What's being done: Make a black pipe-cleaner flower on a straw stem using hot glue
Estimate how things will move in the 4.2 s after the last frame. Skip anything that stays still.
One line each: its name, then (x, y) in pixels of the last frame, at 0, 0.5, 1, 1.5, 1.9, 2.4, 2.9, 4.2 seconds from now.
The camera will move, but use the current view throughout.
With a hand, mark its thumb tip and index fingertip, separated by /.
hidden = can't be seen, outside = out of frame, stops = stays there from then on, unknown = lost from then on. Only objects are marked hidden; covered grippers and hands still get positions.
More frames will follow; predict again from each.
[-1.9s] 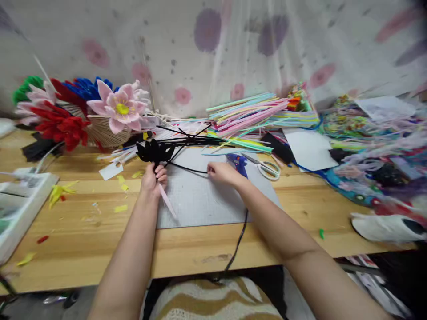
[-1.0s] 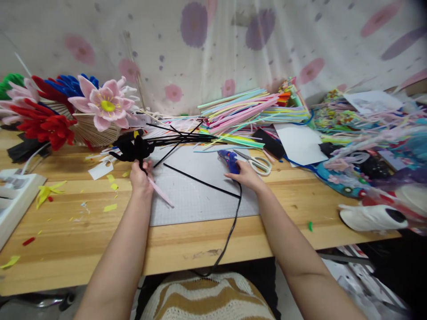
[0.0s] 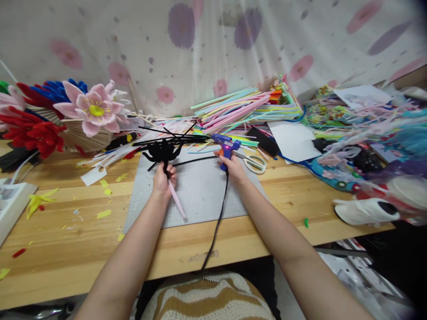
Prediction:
black pipe-cleaner flower with pink straw stem: (163, 156) (171, 158) (168, 158) (166, 156) (151, 154) (160, 157) (171, 156) hidden
blue hot glue gun: (227, 147) (227, 151) (227, 155) (226, 156) (227, 159) (212, 146) (227, 162) (228, 165)
left hand: (165, 161)/(166, 164) (171, 164)/(174, 168) (168, 165)/(170, 165) (168, 165)/(170, 164) (152, 161)/(153, 162) (159, 163)/(160, 167) (166, 163)/(165, 168) unknown
right hand: (220, 157)/(221, 152) (221, 164)/(223, 156) (220, 163)/(220, 162) (219, 163)/(219, 162) (222, 169)/(222, 165) (208, 155)/(208, 153) (226, 171)/(225, 168) (255, 159)/(250, 155)

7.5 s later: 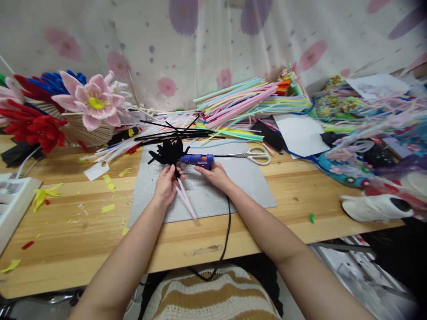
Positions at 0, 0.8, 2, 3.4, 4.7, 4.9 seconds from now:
blue hot glue gun: (199, 161) (199, 161) (198, 161) (198, 161) (204, 161) (215, 157)
right hand: (195, 167)/(196, 165) (195, 168)/(195, 165) (194, 168)/(194, 164) (194, 168)/(195, 165) (200, 168)/(201, 166) (210, 164)/(211, 165)

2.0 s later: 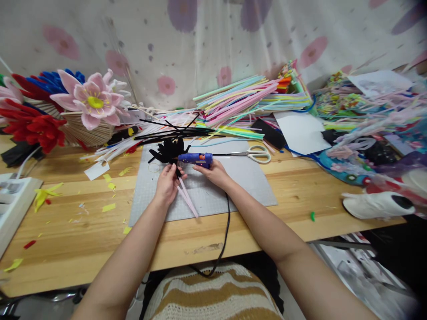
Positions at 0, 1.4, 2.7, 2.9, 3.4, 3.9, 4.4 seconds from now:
black pipe-cleaner flower with pink straw stem: (171, 155) (171, 155) (169, 155) (166, 154) (147, 150) (149, 150) (141, 150)
long black pipe cleaner: (218, 155) (218, 155) (223, 154) (213, 154) (203, 154) (201, 152) (199, 152)
blue hot glue gun: (198, 160) (199, 160) (204, 160) (216, 156) (245, 152) (244, 146) (239, 160)
left hand: (177, 164)/(176, 166) (174, 165)/(176, 166) (173, 166)/(174, 161) (170, 166)/(172, 158) (154, 161)/(156, 153) (157, 162)/(157, 157) (148, 161)/(149, 155)
right hand: (194, 167)/(194, 163) (194, 167)/(195, 163) (200, 167)/(201, 165) (210, 163)/(211, 163) (239, 159)/(237, 156) (238, 151)/(237, 150) (248, 160)/(243, 148)

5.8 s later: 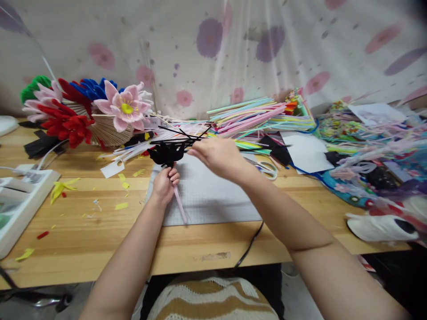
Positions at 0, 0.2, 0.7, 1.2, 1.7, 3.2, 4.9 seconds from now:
black pipe-cleaner flower with pink straw stem: (167, 157) (175, 160) (182, 163) (181, 163) (181, 163) (175, 159) (182, 148)
long black pipe cleaner: (189, 152) (231, 170) (233, 171) (231, 171) (231, 172) (226, 171) (183, 119)
left hand: (173, 168)/(174, 165) (179, 170)/(175, 172) (183, 169)/(184, 172) (178, 164)/(181, 173) (180, 164)/(184, 172) (174, 167)/(178, 169) (189, 152)/(187, 159)
right hand: (191, 151)/(196, 152) (193, 168)/(192, 169) (196, 168)/(196, 169) (194, 168)/(195, 169) (194, 168)/(193, 170) (192, 167)/(192, 168) (178, 130)/(183, 139)

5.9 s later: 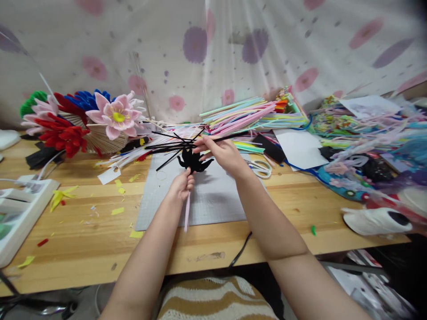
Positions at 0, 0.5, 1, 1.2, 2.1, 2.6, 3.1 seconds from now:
black pipe-cleaner flower with pink straw stem: (193, 164) (184, 158) (181, 158) (181, 158) (179, 154) hidden hidden
long black pipe cleaner: (220, 139) (227, 162) (217, 164) (216, 163) (198, 174) (146, 179) (173, 135)
left hand: (190, 168)/(193, 171) (183, 166)/(185, 166) (180, 166)/(184, 167) (180, 166)/(183, 165) (179, 160)/(187, 160) unknown
right hand: (203, 134)/(196, 143) (223, 154)/(214, 160) (224, 161)/(216, 162) (223, 162)/(215, 160) (192, 176)/(190, 179) (158, 174)/(147, 164) (163, 149)/(166, 155)

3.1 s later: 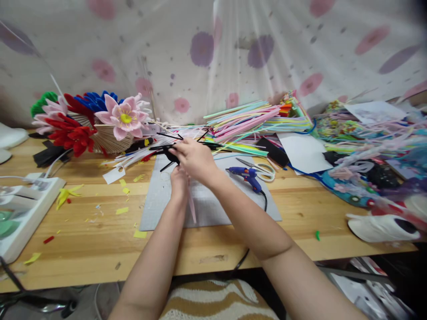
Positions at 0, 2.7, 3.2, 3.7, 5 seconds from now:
black pipe-cleaner flower with pink straw stem: hidden hidden (188, 156) (198, 164) (204, 169)
long black pipe cleaner: (179, 137) (177, 163) (191, 146) (212, 153) (214, 176)
right hand: (170, 151)/(171, 157) (196, 173)/(193, 166) (189, 144)/(185, 151) (205, 146)/(202, 155) (219, 171)/(213, 172)

